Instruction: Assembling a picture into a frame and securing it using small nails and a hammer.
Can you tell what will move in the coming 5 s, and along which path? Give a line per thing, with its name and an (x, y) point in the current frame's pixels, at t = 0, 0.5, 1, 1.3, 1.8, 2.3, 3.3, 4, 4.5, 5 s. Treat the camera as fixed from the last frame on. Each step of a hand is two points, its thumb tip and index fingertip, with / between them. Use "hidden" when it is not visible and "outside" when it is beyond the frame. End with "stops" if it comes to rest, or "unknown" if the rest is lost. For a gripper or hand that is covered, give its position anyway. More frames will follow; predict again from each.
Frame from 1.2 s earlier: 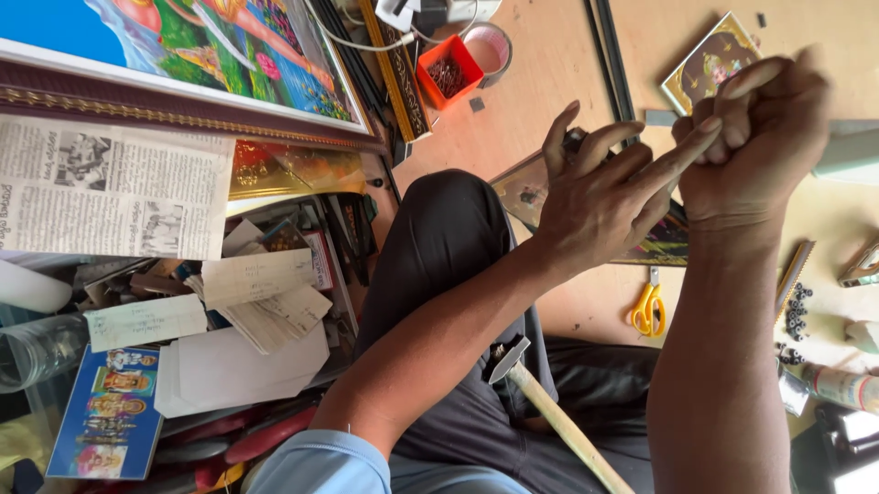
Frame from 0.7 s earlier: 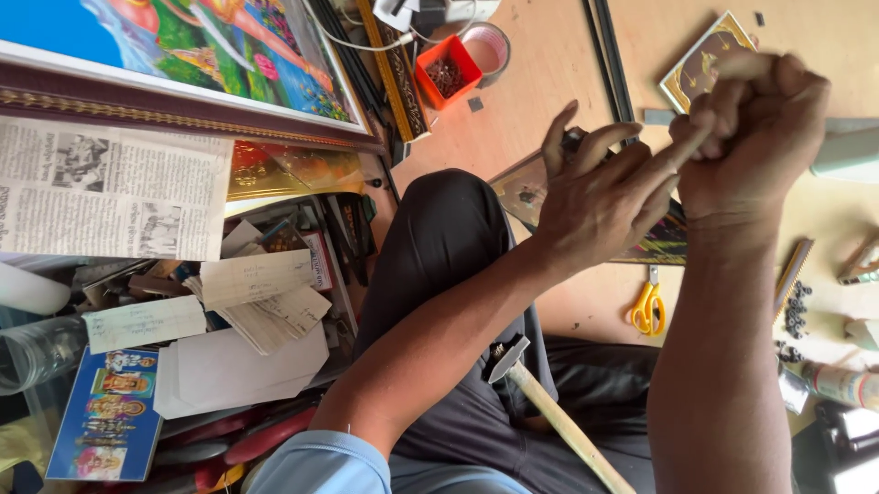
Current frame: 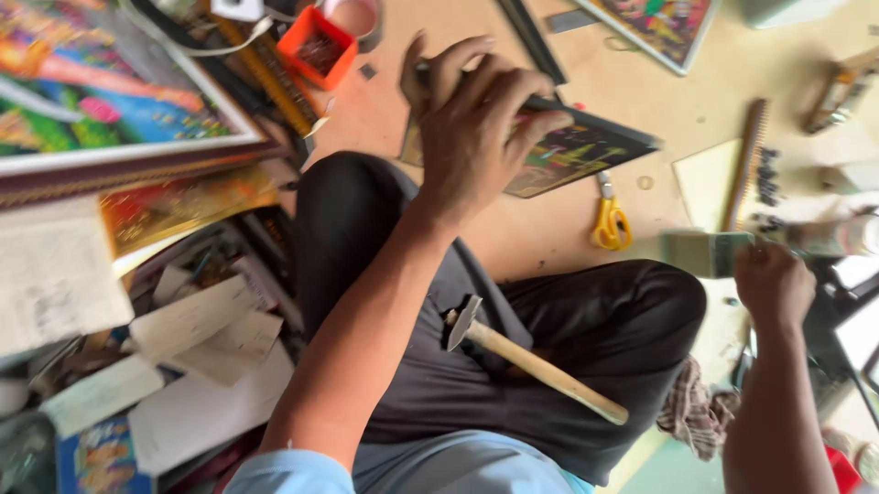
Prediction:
black-edged picture frame: (556, 145) (533, 150) (543, 151) (550, 154) (558, 145) (531, 152) (523, 146) (532, 141) (553, 146) (549, 155)
wooden-handled hammer: (529, 362) (529, 362) (529, 362) (529, 362) (529, 362) (529, 362) (529, 362) (529, 362) (529, 362) (606, 304)
left hand: (569, 115)/(542, 94) (541, 115)/(526, 92) (551, 124)/(534, 99) (553, 125)/(539, 100) (554, 122)/(541, 97) (540, 119)/(533, 104) (532, 118)/(533, 104) (539, 134)/(537, 119) (546, 132)/(543, 122) (547, 138)/(543, 128)
right hand: (750, 251)/(754, 260) (710, 257)/(717, 254) (734, 264)/(737, 264) (729, 271)/(733, 273) (741, 273)/(739, 268) (723, 174)/(699, 187) (566, 128)/(564, 119) (562, 149)/(544, 117) (569, 262)/(570, 249) (616, 335)/(616, 318)

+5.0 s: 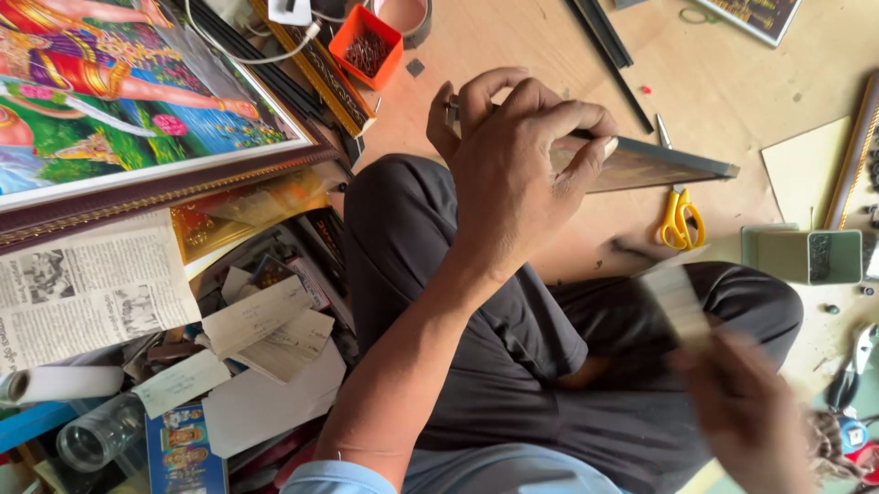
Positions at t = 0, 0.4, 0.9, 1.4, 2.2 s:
wooden-handled hammer: (683, 316) (821, 201) (811, 161) (742, 181) (815, 288)
left hand: (608, 141)/(604, 130) (615, 138)/(607, 130) (607, 140)/(604, 129) (588, 135)/(597, 123) (597, 129)/(599, 108)
right hand: (693, 358)/(695, 337) (777, 254)/(792, 210) (764, 225)/(764, 189) (791, 239)/(794, 189) (805, 330)/(832, 332)

